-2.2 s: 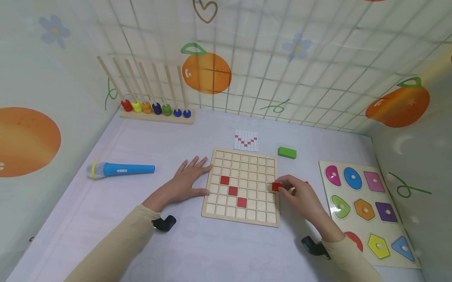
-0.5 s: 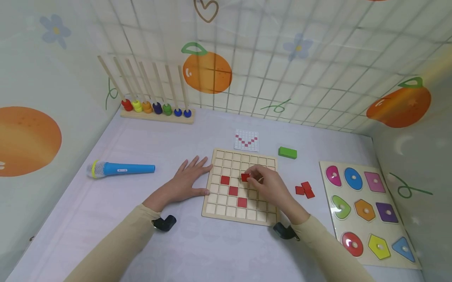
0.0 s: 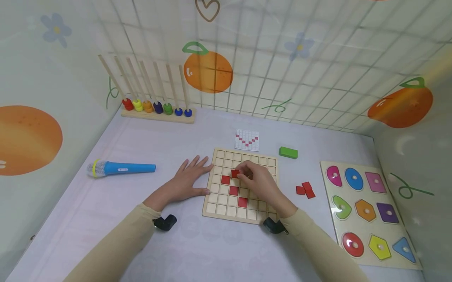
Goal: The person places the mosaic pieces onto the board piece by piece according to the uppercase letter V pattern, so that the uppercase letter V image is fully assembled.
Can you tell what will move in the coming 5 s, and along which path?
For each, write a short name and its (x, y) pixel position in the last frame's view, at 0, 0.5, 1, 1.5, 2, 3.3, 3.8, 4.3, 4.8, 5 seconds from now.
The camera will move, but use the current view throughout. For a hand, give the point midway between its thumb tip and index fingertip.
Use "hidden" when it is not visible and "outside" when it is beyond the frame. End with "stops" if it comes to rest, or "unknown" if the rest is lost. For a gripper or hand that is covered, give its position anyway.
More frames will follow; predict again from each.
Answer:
red square mosaic tile: (235, 174) (225, 171) (221, 170) stops
right hand: (235, 173) (225, 170) (221, 169) (218, 170) (217, 171) (221, 168) (226, 170) (232, 174) (240, 179) (244, 179)

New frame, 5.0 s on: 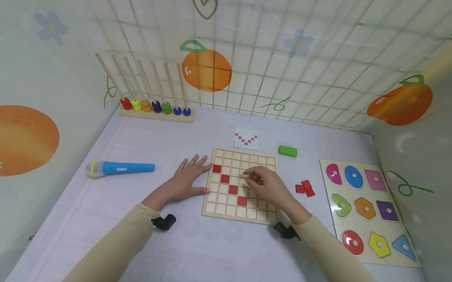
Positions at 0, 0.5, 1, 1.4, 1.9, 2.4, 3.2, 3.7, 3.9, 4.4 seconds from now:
red square mosaic tile: (299, 189) (299, 189) (300, 188) (300, 188) (300, 187) (297, 188) (288, 189) stops
right hand: (243, 178) (254, 181) (266, 183) (283, 183) (295, 185) (294, 187) (286, 189) (286, 189) (286, 188) (287, 186)

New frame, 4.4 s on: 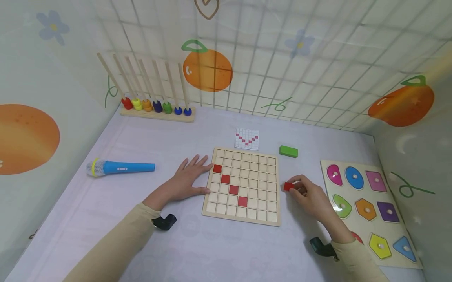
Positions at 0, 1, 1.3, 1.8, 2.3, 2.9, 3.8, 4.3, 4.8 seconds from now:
red square mosaic tile: (288, 186) (278, 187) (274, 189) (265, 191) (258, 193) (252, 193) stops
right hand: (288, 186) (278, 187) (274, 189) (265, 192) (257, 194) (252, 194) (250, 195) (250, 194) (256, 193)

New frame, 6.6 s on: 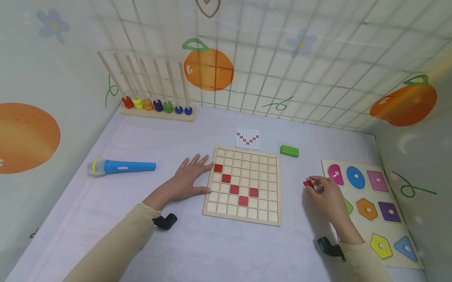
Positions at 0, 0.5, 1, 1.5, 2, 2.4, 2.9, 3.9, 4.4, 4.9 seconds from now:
red square mosaic tile: (308, 183) (300, 184) (291, 186) (291, 187) (290, 186) (289, 184) (284, 185) (269, 185) (266, 184) (264, 184)
right hand: (306, 183) (297, 184) (289, 186) (289, 188) (290, 185) (289, 184) (284, 183) (268, 184) (265, 184) (262, 185)

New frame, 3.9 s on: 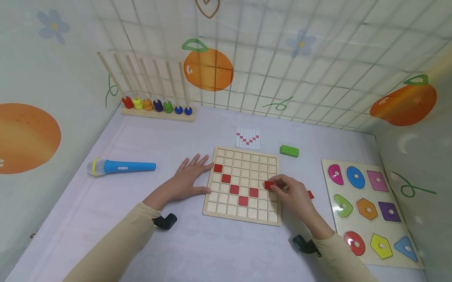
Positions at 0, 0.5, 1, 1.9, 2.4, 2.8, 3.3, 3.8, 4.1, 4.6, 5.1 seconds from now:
red square mosaic tile: (311, 194) (311, 194) (311, 194) (311, 194) (311, 194) (310, 194) (309, 194) (308, 193) (308, 194) (297, 191) (296, 190)
right hand: (268, 184) (264, 184) (262, 185) (262, 185) (266, 185) (276, 185) (293, 187) (303, 191) (305, 194) (295, 191) (293, 191)

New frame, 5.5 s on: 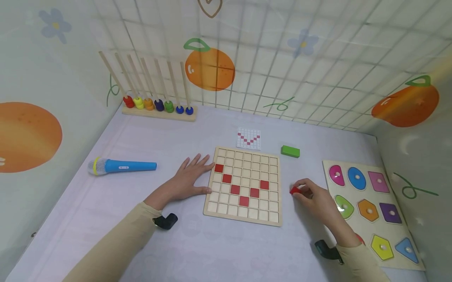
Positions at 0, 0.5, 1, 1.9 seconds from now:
red square mosaic tile: (295, 190) (287, 185) (280, 179) (274, 177)
right hand: (292, 190) (286, 184) (279, 178) (272, 178)

